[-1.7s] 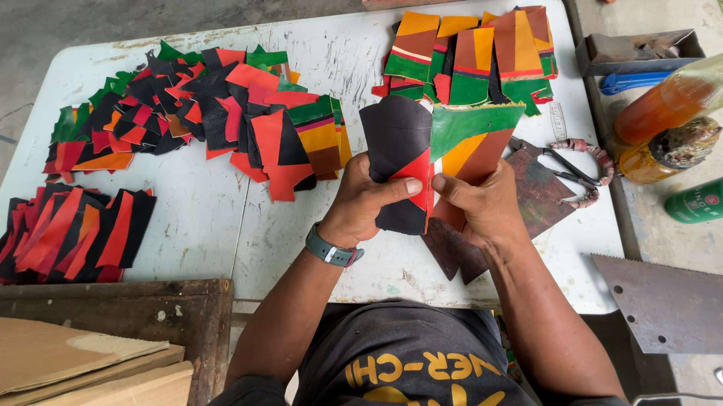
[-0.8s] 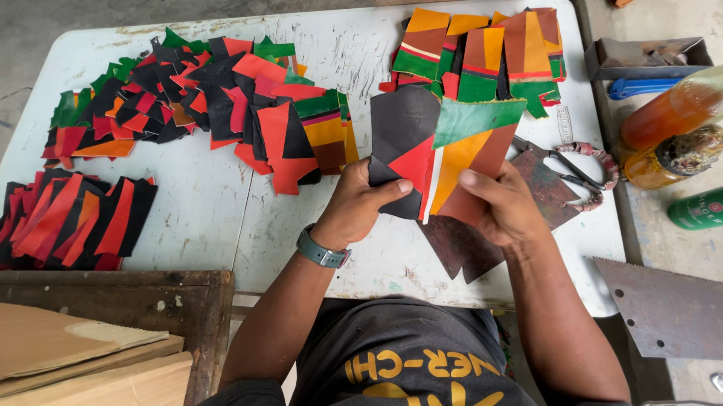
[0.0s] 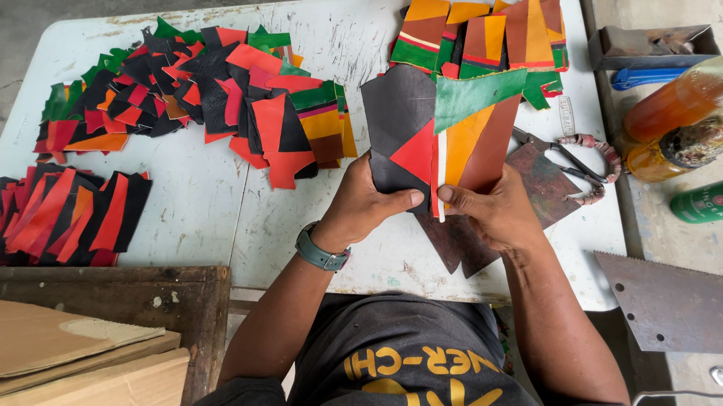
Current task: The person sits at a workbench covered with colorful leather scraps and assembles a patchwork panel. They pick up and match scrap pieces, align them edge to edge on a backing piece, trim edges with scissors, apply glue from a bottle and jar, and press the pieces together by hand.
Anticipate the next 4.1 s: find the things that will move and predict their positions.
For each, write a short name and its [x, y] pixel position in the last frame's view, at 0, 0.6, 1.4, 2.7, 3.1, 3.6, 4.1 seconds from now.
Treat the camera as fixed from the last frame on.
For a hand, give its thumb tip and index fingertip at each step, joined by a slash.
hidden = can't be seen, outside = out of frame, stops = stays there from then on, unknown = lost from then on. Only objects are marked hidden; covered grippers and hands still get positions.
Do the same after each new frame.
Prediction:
multicolored leather patchwork panel: [436, 138] [447, 133] [445, 134] [422, 134] [397, 124] [352, 96] [349, 83]
scissors with wrapped handles: [566, 158] [566, 158] [566, 158] [566, 158] [566, 158] [547, 149] [606, 105]
dark brown notched template plate: [531, 194] [531, 194] [531, 194] [531, 194] [531, 194] [531, 194] [470, 232]
left hand: [419, 195]/[416, 157] [424, 189]/[418, 154] [419, 189]/[417, 155] [406, 190]/[411, 165] [390, 177]/[394, 151] [358, 159]/[355, 130] [365, 142]/[364, 118]
right hand: [441, 191]/[446, 175] [444, 189]/[453, 171] [439, 191]/[446, 176] [430, 203]/[428, 175] [456, 177]/[459, 133] [558, 189]/[570, 132] [587, 125]/[625, 88]

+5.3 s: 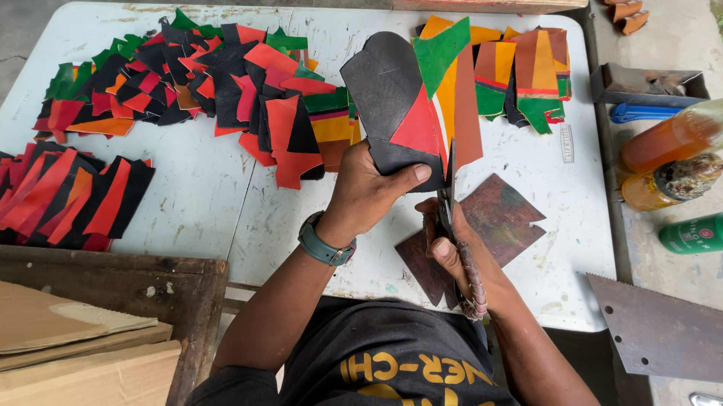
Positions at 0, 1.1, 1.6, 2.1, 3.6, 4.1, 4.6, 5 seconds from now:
multicolored leather patchwork panel: [419, 107] [419, 107] [398, 119] [407, 131] [401, 186] [403, 177] stops
scissors with wrapped handles: [451, 226] [443, 219] [477, 201] [523, 212] [509, 210] [519, 201] stops
small glass jar of yellow glue: [647, 189] [647, 189] [647, 189] [647, 189] [647, 189] [647, 189] [577, 176] [502, 187]
glue-crusted jar lid: [690, 177] [690, 177] [690, 177] [690, 177] [690, 177] [690, 177] [624, 184] [707, 185]
left hand: [426, 169]/[425, 151] [411, 166]/[413, 143] [395, 168]/[394, 140] [429, 189]/[430, 175] [382, 171]/[361, 144] [397, 202]/[400, 192] [510, 245]/[500, 165] [467, 224]/[484, 197]
right hand: [436, 246]/[423, 209] [431, 231]/[420, 220] [472, 224]/[494, 187] [475, 177]/[457, 185] [505, 248]/[518, 249] [633, 190]/[711, 157] [589, 189]/[620, 172] [641, 170]/[667, 159]

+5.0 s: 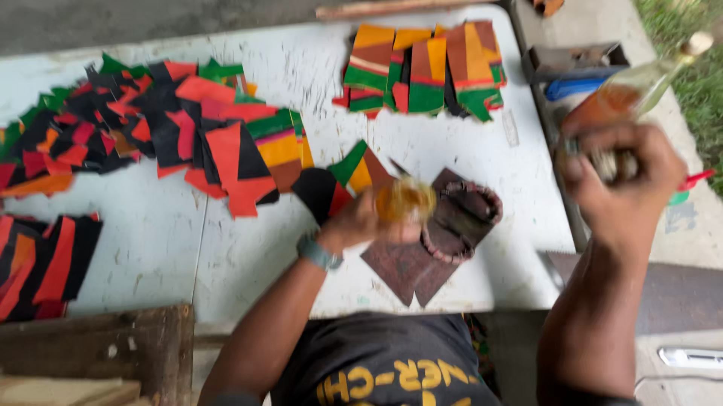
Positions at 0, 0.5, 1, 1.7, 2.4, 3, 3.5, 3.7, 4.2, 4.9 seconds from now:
multicolored leather patchwork panel: [341, 184] [341, 184] [341, 184] [354, 192] [373, 248] [356, 253] [357, 250] [357, 254] [345, 252] [349, 254]
small glass jar of yellow glue: [404, 203] [407, 134] [415, 147] stops
glue-crusted jar lid: [604, 164] [516, 164] [480, 160] stops
left hand: [409, 231]/[425, 199] [416, 158]/[390, 94] [398, 189]/[400, 135] [331, 169]/[314, 164] [360, 201]/[368, 203] [358, 216]/[359, 213] [360, 213]/[358, 208] [344, 217]/[348, 215] [330, 222]/[337, 219] [328, 225]/[336, 224]
right hand: [555, 154]/[577, 139] [489, 186]/[521, 136] [423, 180]/[442, 124] [408, 212]/[430, 146] [397, 215]/[392, 193] [375, 222]/[371, 218] [379, 211]/[382, 209] [486, 154]/[478, 153] [489, 140]/[498, 88] [415, 178]/[418, 144]

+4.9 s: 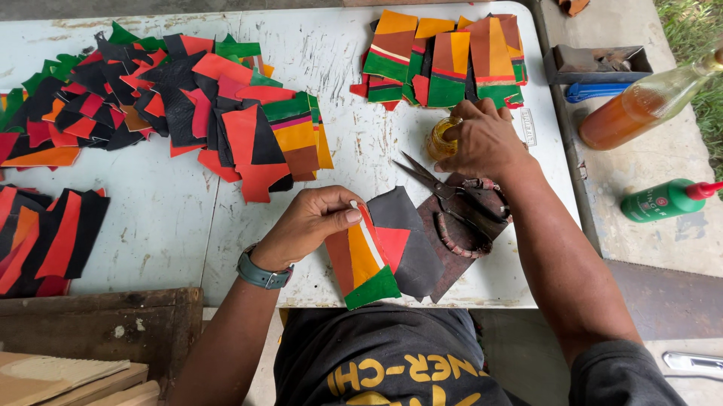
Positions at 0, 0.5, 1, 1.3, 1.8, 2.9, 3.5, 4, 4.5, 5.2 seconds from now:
multicolored leather patchwork panel: [382, 245] [385, 239] [394, 241] [394, 244] [389, 251] [383, 253] [364, 248] [368, 247] [372, 246] [376, 250]
left hand: [358, 215]/[366, 214] [359, 206]/[365, 204] [375, 193]/[372, 183] [381, 196]/[374, 191] [376, 196]/[358, 173] [365, 194]/[342, 176] [346, 192]/[319, 177] [352, 194]/[329, 179] [357, 192]/[335, 177] [361, 191]/[340, 178]
right hand: [441, 173]/[445, 139] [473, 156]/[479, 125] [414, 210]/[409, 160] [407, 223]/[407, 164] [402, 240]/[417, 179] [403, 268]/[406, 223] [453, 168]/[455, 136] [442, 171]/[448, 141] [460, 180]/[456, 142] [447, 207]/[445, 175]

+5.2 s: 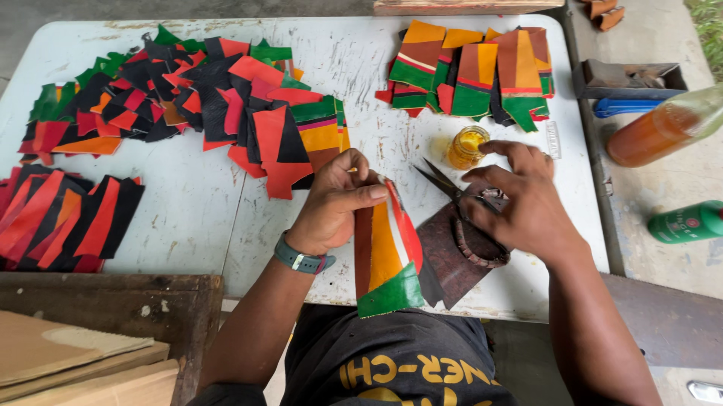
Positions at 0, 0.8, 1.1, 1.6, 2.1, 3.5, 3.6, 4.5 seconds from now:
multicolored leather patchwork panel: [392, 249] [397, 255] [404, 252] [403, 247] [406, 235] [384, 245] [373, 244] [364, 220]
glue-crusted jar lid: [538, 168] [538, 168] [538, 168] [538, 168] [538, 168] [538, 168] [540, 170] [516, 128]
left hand: [381, 191]/[361, 178] [391, 192]/[370, 180] [398, 194]/[371, 184] [394, 195]/[364, 184] [391, 193]/[356, 190] [376, 198]/[357, 184] [361, 198]/[349, 183] [479, 196]/[458, 146]
right hand: [464, 212]/[463, 181] [434, 258]/[426, 218] [435, 255]/[431, 193] [439, 265]/[435, 208] [430, 248]/[440, 207] [514, 186]/[535, 143] [525, 180]/[554, 139] [492, 163]/[516, 116]

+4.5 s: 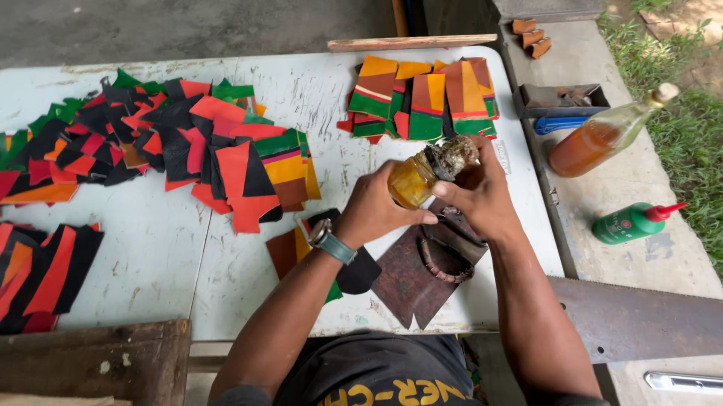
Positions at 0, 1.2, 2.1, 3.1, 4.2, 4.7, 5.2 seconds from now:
multicolored leather patchwork panel: [310, 255] [310, 255] [310, 255] [310, 255] [345, 249] [380, 231] [347, 236]
scissors with wrapped handles: [450, 240] [450, 240] [450, 240] [450, 240] [450, 240] [450, 240] [434, 215]
small glass jar of yellow glue: [413, 180] [427, 196] [510, 180] [591, 194] stops
glue-crusted jar lid: [453, 158] [451, 173] [532, 166] [618, 182] stops
left hand: [433, 219]/[410, 174] [434, 214]/[435, 161] [516, 192]/[526, 140] [425, 138]/[419, 103] [319, 225]/[304, 216] [365, 216]/[369, 188] [332, 227]/[309, 192]
right hand: [440, 188]/[459, 144] [451, 188]/[446, 153] [523, 188]/[564, 163] [628, 220]/[613, 225] [468, 201]/[445, 192] [398, 214]/[409, 165] [416, 226]/[436, 189]

